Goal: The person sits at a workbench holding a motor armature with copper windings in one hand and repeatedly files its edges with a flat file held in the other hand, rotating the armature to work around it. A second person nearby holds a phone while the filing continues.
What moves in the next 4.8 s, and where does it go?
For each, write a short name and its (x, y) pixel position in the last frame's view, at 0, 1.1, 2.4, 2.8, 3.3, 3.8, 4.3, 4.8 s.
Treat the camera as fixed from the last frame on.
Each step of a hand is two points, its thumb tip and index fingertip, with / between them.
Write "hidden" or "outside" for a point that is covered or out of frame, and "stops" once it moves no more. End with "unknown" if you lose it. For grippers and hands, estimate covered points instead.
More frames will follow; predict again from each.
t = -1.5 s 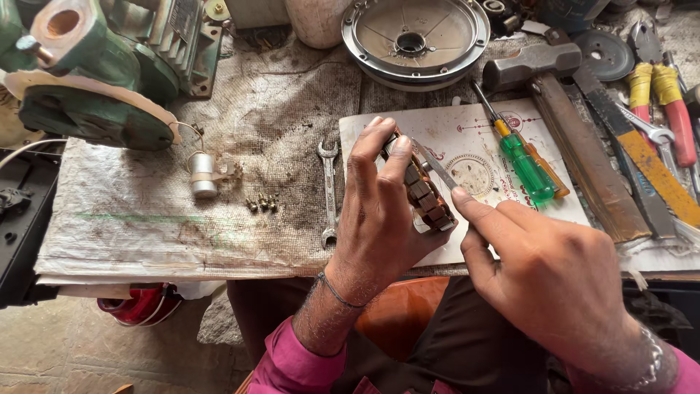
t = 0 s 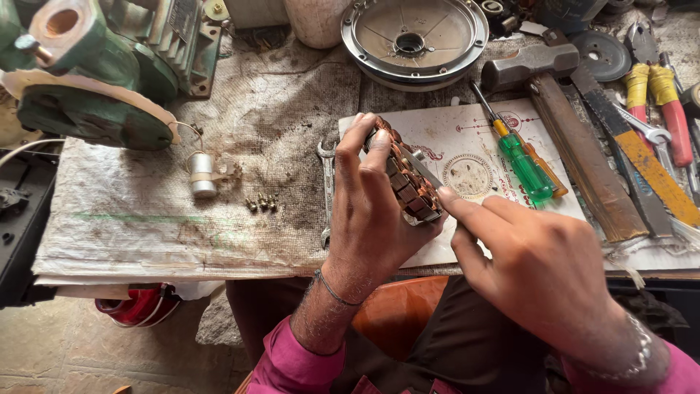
motor armature with copper windings: (407, 175) (404, 176) (397, 167) (394, 166) (401, 174) (400, 176) (401, 176) (405, 179)
flat metal file: (433, 182) (438, 181) (437, 182) (434, 183) (437, 179) (436, 179) (442, 194) (441, 192)
left hand: (437, 206)/(388, 135) (449, 219)/(362, 113) (433, 207)/(358, 116) (435, 210)/(351, 118) (436, 228)/(362, 124) (439, 226)/(362, 123) stops
right hand: (456, 244)/(447, 202) (467, 240)/(452, 199) (477, 243)/(459, 205) (471, 241)/(453, 201) (468, 238)/(451, 199) (472, 241)/(454, 201) (468, 247)/(452, 205) (470, 250)/(454, 208)

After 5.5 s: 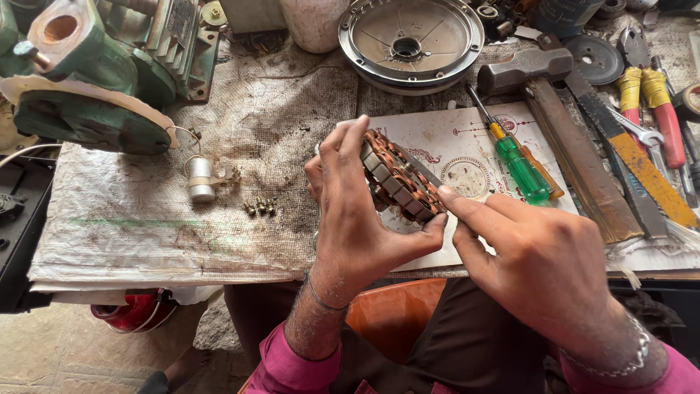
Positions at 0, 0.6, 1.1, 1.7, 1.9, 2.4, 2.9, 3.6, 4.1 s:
flat metal file: (432, 181) (431, 184) (444, 196) (429, 178) (435, 184) (442, 191) (435, 179) stops
left hand: (439, 223)/(361, 117) (440, 229)/(356, 114) (432, 220)/(359, 123) (446, 232)/(356, 118) (445, 223)/(361, 120) (448, 238)/(372, 125) (440, 221)/(360, 126) stops

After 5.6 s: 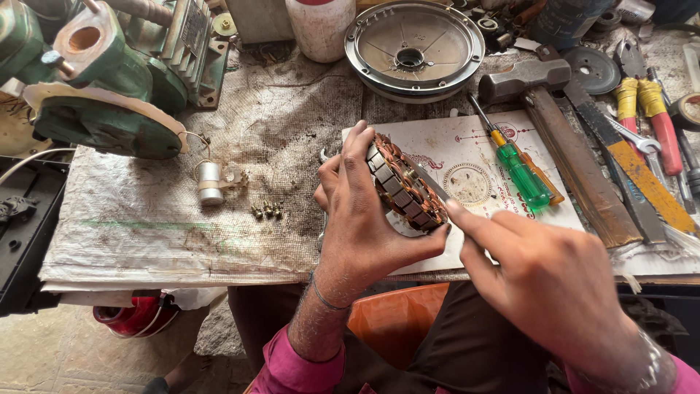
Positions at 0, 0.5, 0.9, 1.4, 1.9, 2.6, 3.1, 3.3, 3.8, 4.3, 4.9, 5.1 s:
flat metal file: (439, 190) (430, 182) (428, 181) (443, 201) (431, 186) (439, 195) (437, 187) (445, 197) (437, 184) (440, 187) (435, 180) (445, 192)

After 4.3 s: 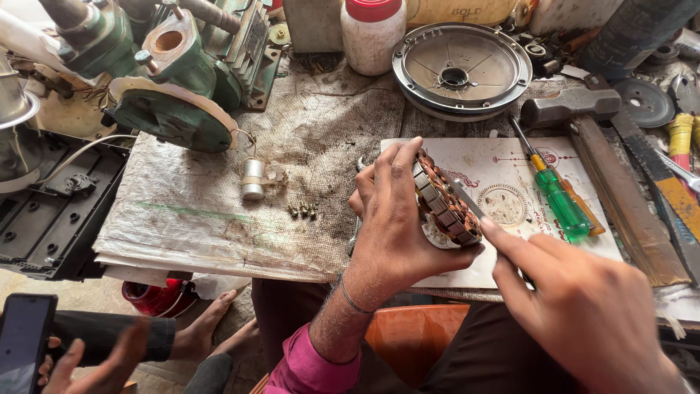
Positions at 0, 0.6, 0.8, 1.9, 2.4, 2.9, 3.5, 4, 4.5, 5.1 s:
motor armature with copper windings: (445, 199) (447, 200) (447, 201) (445, 199) (447, 199) (446, 198) (448, 199) (448, 201) (455, 210) (451, 205)
flat metal file: (471, 205) (467, 197) (477, 210) (472, 206) (473, 203) (487, 204) (476, 201) (474, 197) (483, 207) (484, 206)
left hand: (476, 256)/(415, 138) (474, 253)/(417, 138) (475, 254)/(417, 140) (475, 253)/(415, 138) (476, 252)/(414, 138) (475, 252)/(413, 140) (477, 255)/(413, 140) (476, 257)/(419, 140) (476, 262)/(434, 149) (469, 254)/(427, 145)
right hand: (501, 269)/(490, 229) (495, 258)/(484, 220) (502, 266)/(491, 226) (496, 260)/(484, 220) (502, 266)/(493, 228) (512, 268)/(505, 229) (502, 262)/(493, 222) stops

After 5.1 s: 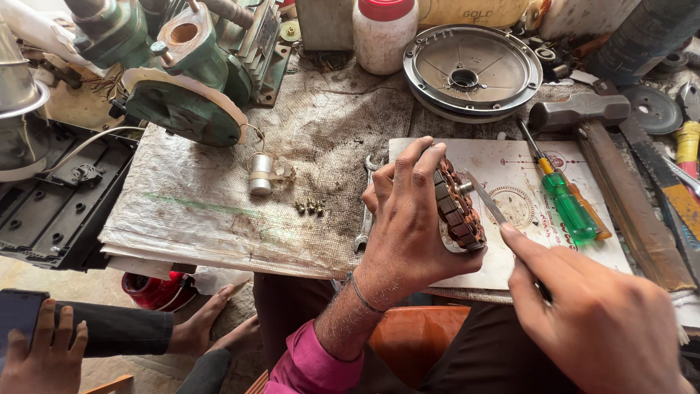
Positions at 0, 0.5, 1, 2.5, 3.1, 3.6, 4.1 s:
flat metal file: (491, 207) (498, 203) (487, 206) (473, 203) (476, 203) (493, 218) (493, 221)
left hand: (475, 254)/(438, 144) (484, 260)/(415, 135) (486, 261)/(420, 138) (484, 259)/(427, 145) (481, 259)/(426, 144) (483, 256)/(443, 149) (480, 250)/(442, 150)
right hand: (510, 263)/(502, 223) (526, 261)/(522, 226) (515, 264)/(508, 225) (501, 268)/(493, 230) (498, 264)/(493, 230) (523, 281)/(516, 246) (512, 273)/(502, 237)

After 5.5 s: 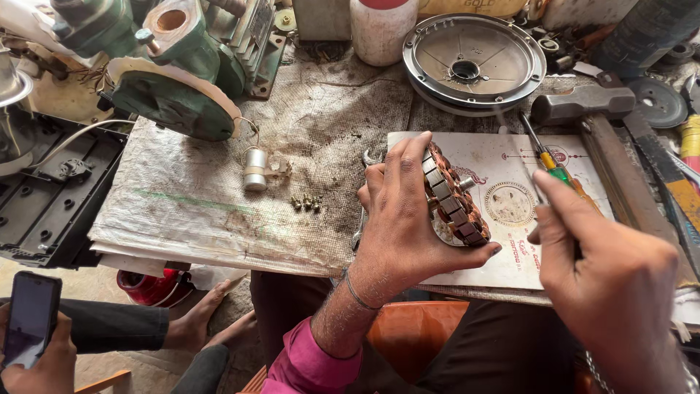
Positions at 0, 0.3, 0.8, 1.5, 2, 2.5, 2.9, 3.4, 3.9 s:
flat metal file: (525, 170) (515, 170) (505, 179) (491, 201) (490, 209) (489, 201) (487, 199) (491, 210) (489, 214)
right hand: (536, 206)/(539, 173) (546, 203)/(531, 169) (530, 209)/(527, 171) (520, 247)/(515, 217) (517, 260)/(506, 225) (518, 255)/(511, 223) (518, 250)/(509, 222) (519, 264)/(511, 227) (513, 261)/(505, 227)

